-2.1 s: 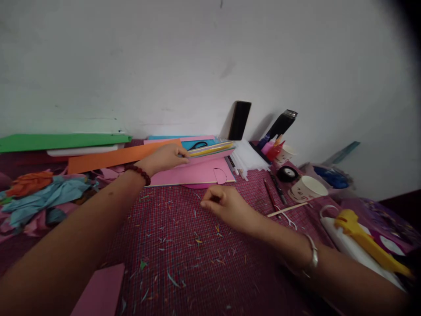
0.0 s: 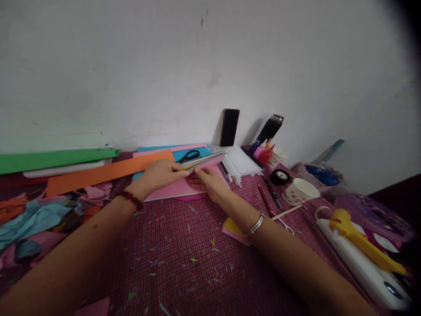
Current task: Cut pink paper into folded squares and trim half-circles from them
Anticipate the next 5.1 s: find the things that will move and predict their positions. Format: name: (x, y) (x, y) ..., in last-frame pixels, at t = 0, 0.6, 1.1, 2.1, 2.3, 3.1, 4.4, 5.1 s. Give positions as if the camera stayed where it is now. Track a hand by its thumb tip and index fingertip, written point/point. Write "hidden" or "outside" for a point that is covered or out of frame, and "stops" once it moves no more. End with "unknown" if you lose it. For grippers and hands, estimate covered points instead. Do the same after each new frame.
left hand: (189, 172)/(184, 179) (186, 170)/(179, 180) (184, 172)/(179, 179) (181, 175)/(178, 181) (182, 176)/(179, 181) (186, 172)/(179, 179) (186, 175)/(183, 182) (184, 173)/(178, 181)
right hand: (194, 168)/(193, 172) (194, 179)/(193, 174) (193, 180)/(193, 174) (192, 180)/(193, 174) (191, 175)/(192, 172) (188, 168)/(190, 174) (190, 176)/(186, 180) (193, 166)/(189, 177)

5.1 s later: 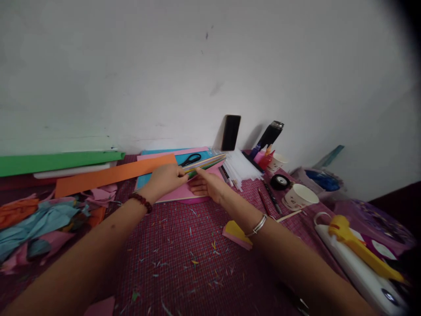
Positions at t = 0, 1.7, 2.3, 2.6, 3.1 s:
large pink paper sheet: (183, 191) outside outside hidden hidden
stack of colored paper: (186, 162) (189, 180) stops
left hand: (187, 176)/(181, 185) (215, 204)/(211, 190) unknown
right hand: (196, 170)/(191, 181) (298, 251)/(285, 304) outside outside outside

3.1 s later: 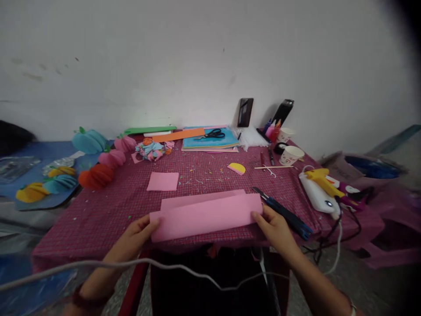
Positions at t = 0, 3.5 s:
large pink paper sheet: (206, 216) (218, 217)

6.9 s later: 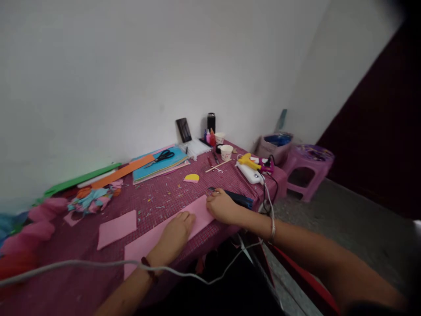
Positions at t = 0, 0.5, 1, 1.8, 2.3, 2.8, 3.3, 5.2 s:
large pink paper sheet: (168, 233) (166, 233) (166, 237) (176, 230) (175, 229) (173, 242) (175, 242) (175, 238)
left hand: (187, 225)/(194, 222) (196, 234)/(199, 218) (191, 256)/(187, 223) (167, 261)/(174, 249) (163, 255)/(169, 252) (124, 286)/(129, 285) (128, 268)/(127, 277) unknown
right hand: (210, 208)/(210, 210) (182, 221)/(182, 206) (192, 231)/(193, 207) (193, 247)/(183, 231) (193, 231)/(188, 232) (209, 224)/(209, 227) (205, 217)/(211, 220) (214, 217)/(209, 219)

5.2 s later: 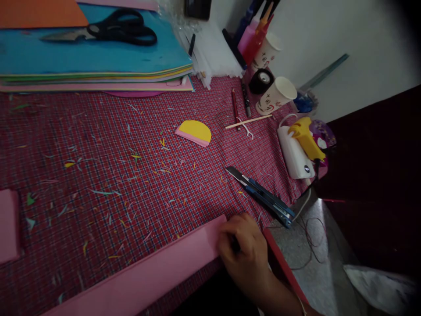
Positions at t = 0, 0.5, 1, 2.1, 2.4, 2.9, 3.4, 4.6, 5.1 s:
large pink paper sheet: (141, 281) (150, 278) (149, 282) (142, 282) (130, 289) (135, 279) (136, 308) (122, 292) outside
blue utility knife: (263, 197) (263, 197) (263, 197) (263, 197) (263, 197) (263, 197) (263, 197) (251, 191) (250, 192)
right hand: (228, 231)/(221, 238) (224, 233)/(222, 232) (223, 230)/(223, 226) (215, 239)/(206, 234) (186, 315)/(165, 282) (206, 280)/(189, 264) (237, 260)/(231, 235) (256, 230)/(248, 204) (284, 222)/(275, 205)

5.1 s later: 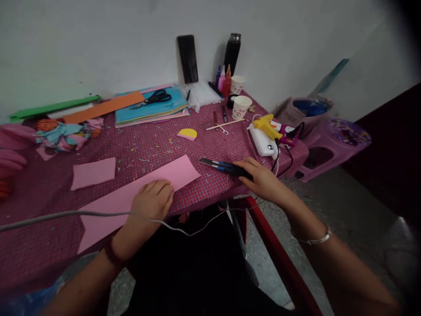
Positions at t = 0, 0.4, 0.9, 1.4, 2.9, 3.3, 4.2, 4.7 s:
large pink paper sheet: (137, 197) (138, 201) (139, 199) (152, 196) (149, 202) (166, 184) (164, 187) (164, 187)
blue utility knife: (229, 169) (222, 190) (221, 189) (220, 190) (220, 188) (237, 173) (243, 180) (240, 184)
left hand: (171, 193)/(173, 193) (151, 219)/(151, 201) (151, 216)/(150, 199) (163, 191)/(163, 168) (169, 185)/(162, 187) (195, 166)/(196, 154) (206, 193)/(212, 170) (206, 194)/(211, 170)
right hand: (241, 176)/(231, 164) (240, 194)/(226, 184) (238, 191)/(226, 183) (238, 191)/(226, 183) (236, 189)/(221, 182) (251, 174)/(238, 167) (254, 183)/(242, 175) (250, 188)/(241, 180)

